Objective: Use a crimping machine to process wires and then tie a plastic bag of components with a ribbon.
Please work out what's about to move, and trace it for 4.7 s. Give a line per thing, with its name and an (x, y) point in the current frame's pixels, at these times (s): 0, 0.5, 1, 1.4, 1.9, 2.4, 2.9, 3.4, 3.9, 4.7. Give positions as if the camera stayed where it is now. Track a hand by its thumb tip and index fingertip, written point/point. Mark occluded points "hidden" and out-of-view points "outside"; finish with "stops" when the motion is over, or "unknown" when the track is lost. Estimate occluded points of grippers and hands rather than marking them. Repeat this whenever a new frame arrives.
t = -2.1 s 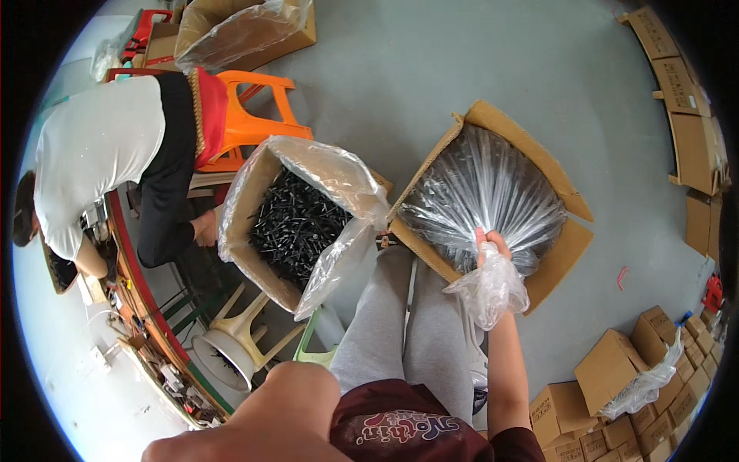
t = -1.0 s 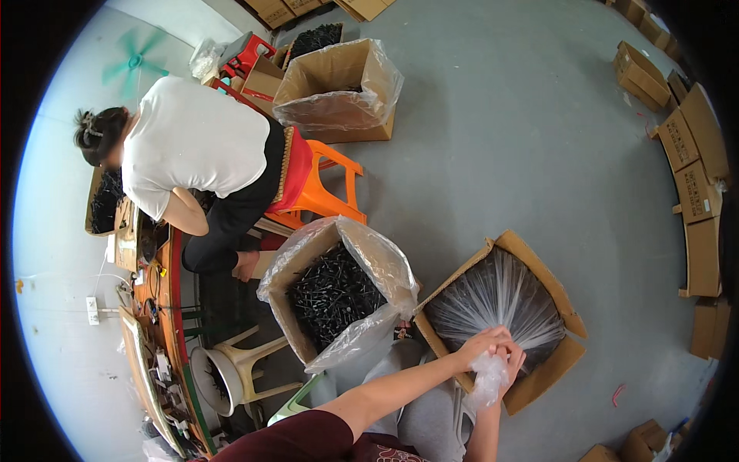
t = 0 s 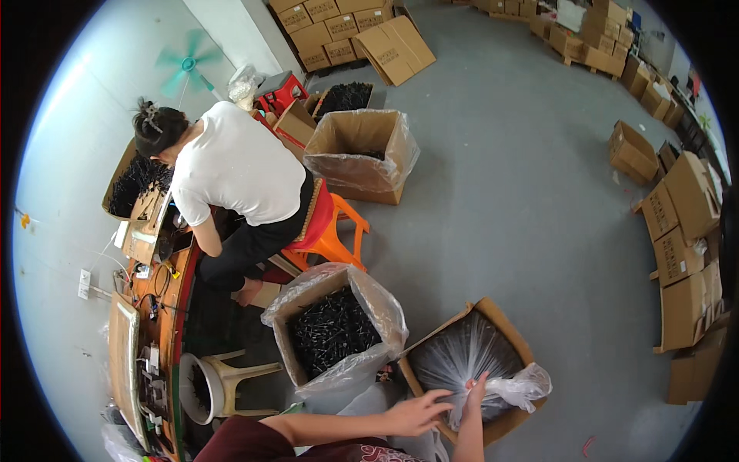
clear plastic bag of black components: (471, 364) (459, 378) (482, 397) (474, 409) (468, 418) (482, 430) (477, 413) (472, 418) (482, 437) (485, 436)
open cardboard box: (471, 372) (471, 372) (500, 391) (487, 394) (471, 399) (470, 397) (464, 384) (441, 362) (458, 365) (471, 379)
left hand: (437, 422)/(451, 405) (356, 378)/(357, 374) (435, 364)/(440, 346) (412, 342)/(410, 336) outside/(459, 454) outside (415, 446)/(421, 443) (380, 447)/(386, 442) (390, 459)/(402, 452) (396, 460)/(417, 448)
right hand: (491, 370)/(474, 386) (471, 394)/(462, 414) (461, 439)/(470, 447) outside outside outside outside (511, 431)/(514, 431) (517, 437)/(519, 435) (489, 455)/(524, 450)

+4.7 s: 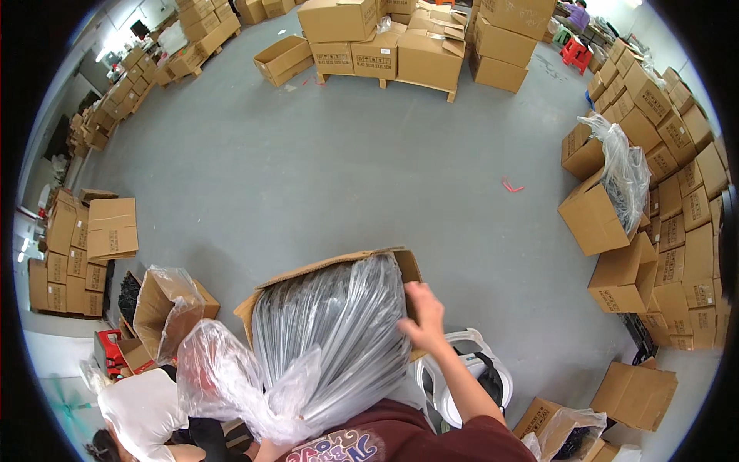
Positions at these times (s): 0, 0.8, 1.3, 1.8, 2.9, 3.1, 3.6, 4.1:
clear plastic bag of black components: (329, 338) (336, 332) (349, 329) (344, 329) (280, 370) (271, 405) outside outside
open cardboard box: (329, 318) (336, 318) (358, 310) (356, 300) (312, 413) (302, 440) stops
left hand: (309, 412)/(303, 394) (315, 407)/(305, 382) (303, 366)/(289, 351) (313, 355)/(300, 346) (349, 388)/(318, 354) (318, 429)/(292, 398) outside outside
right hand: (398, 325)/(409, 291) (311, 411)/(309, 392) (330, 403)/(340, 386) (346, 410)/(361, 396) (374, 402)/(358, 398) (350, 429)/(334, 425) outside outside

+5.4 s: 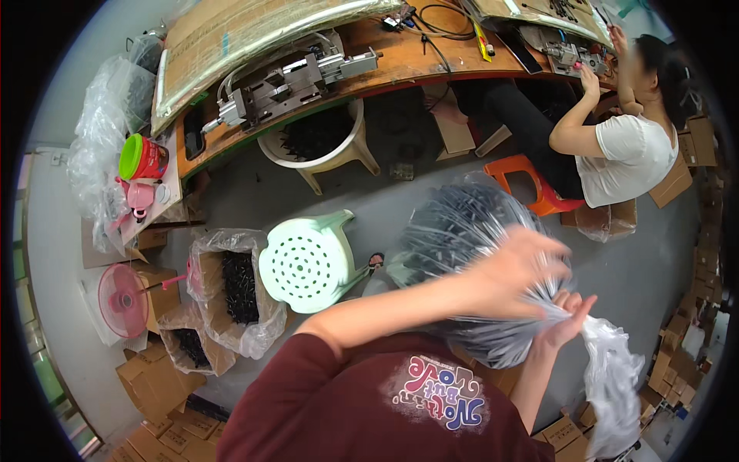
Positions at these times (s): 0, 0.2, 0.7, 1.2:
clear plastic bag of black components: (479, 263) (469, 264) (470, 273) (534, 222)
left hand: (534, 295)/(541, 263) (385, 209)/(384, 207) (393, 237)/(402, 249) (411, 205)/(429, 210)
right hand: (582, 302)/(562, 300) (590, 297)/(565, 317) (591, 337)/(566, 356) unknown

